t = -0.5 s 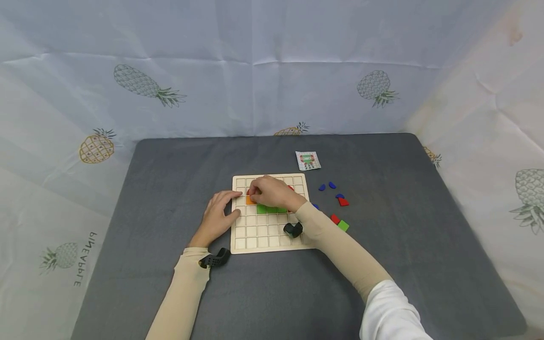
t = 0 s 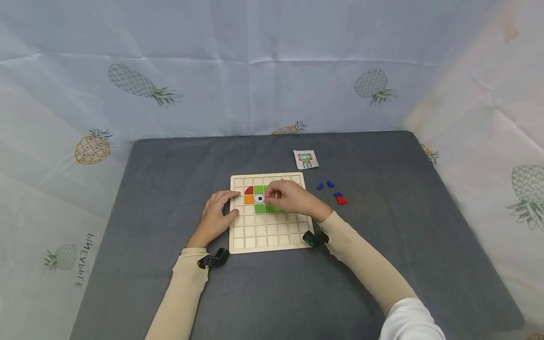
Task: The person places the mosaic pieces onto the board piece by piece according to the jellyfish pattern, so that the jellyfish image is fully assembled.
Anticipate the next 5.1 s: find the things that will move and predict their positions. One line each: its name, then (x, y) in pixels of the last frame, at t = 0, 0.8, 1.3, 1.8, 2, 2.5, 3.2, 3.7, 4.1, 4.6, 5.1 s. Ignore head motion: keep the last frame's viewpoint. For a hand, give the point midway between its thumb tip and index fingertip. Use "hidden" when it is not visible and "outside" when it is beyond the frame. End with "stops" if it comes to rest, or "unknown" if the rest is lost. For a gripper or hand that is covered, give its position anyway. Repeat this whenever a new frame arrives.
red quarter-circle tile: (333, 218) (333, 218) (333, 218) (333, 218) (333, 217) (331, 216) (323, 208) (287, 196) (260, 196) (250, 202) (248, 207)
right hand: (265, 203) (326, 190) (331, 208) (331, 218) (330, 221) (328, 220) (320, 208) (283, 196) (256, 197) (244, 202) (243, 206)

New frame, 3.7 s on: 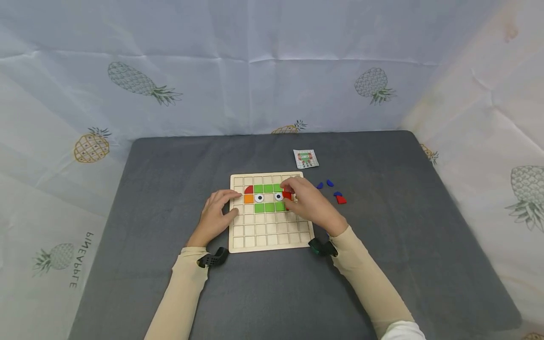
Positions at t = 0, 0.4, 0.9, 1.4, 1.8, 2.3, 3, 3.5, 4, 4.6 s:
red quarter-circle tile: (287, 195) (260, 195) (250, 201) (248, 206) stops
right hand: (283, 196) (256, 196) (244, 201) (243, 205) (243, 206) (242, 208) (244, 209) (244, 206) (248, 202) (276, 187)

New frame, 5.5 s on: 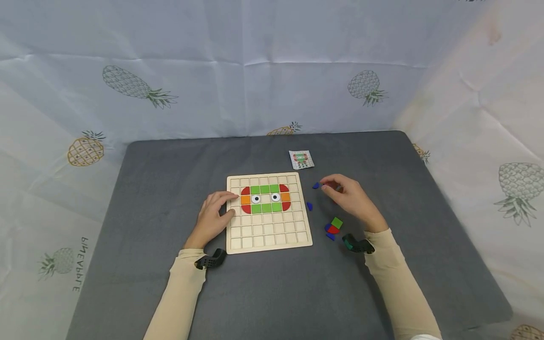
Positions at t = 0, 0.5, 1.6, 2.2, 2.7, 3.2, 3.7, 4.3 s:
green square tile: (337, 223) (337, 223) (337, 222) (337, 219) (329, 201) (290, 206) (272, 209) (269, 218)
right hand: (323, 187) (336, 198) (337, 224) (338, 221) (332, 204) (294, 208) (274, 210) (269, 217)

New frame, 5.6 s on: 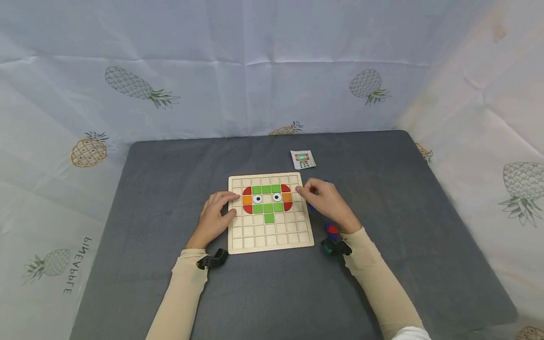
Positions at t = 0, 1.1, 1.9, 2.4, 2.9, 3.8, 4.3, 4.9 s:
red quarter-circle tile: hidden hidden (339, 200) (327, 192) (300, 202) (279, 216) stops
right hand: (302, 195) (336, 194) (336, 200) (325, 195) (300, 203) (280, 216) (279, 218) (297, 212)

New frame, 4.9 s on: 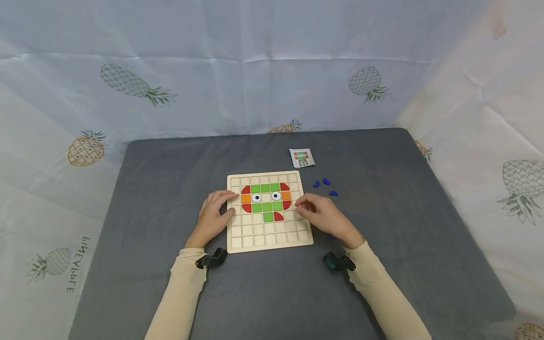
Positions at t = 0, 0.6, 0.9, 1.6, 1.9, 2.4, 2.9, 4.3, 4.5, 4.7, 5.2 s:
red quarter-circle tile: (332, 228) (332, 228) (332, 228) (334, 224) (335, 217) (338, 204) (302, 190) (258, 216) stops
right hand: (296, 211) (326, 210) (331, 216) (331, 224) (334, 218) (338, 208) (302, 190) (256, 216) stops

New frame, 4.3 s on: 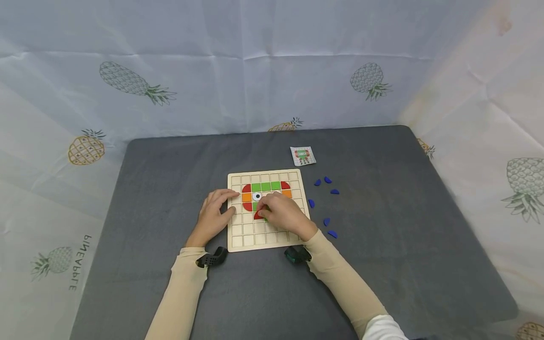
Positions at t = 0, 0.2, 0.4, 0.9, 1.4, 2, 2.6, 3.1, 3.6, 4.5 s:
blue semicircle tile: (328, 179) (328, 179) (328, 179) (328, 179) (328, 179) (328, 179) (329, 184) (325, 187) (304, 189) (283, 213)
right hand: (257, 215) (257, 216) (258, 218) (258, 218) (284, 188) (331, 174) (327, 189) (325, 185) (304, 186) (282, 212)

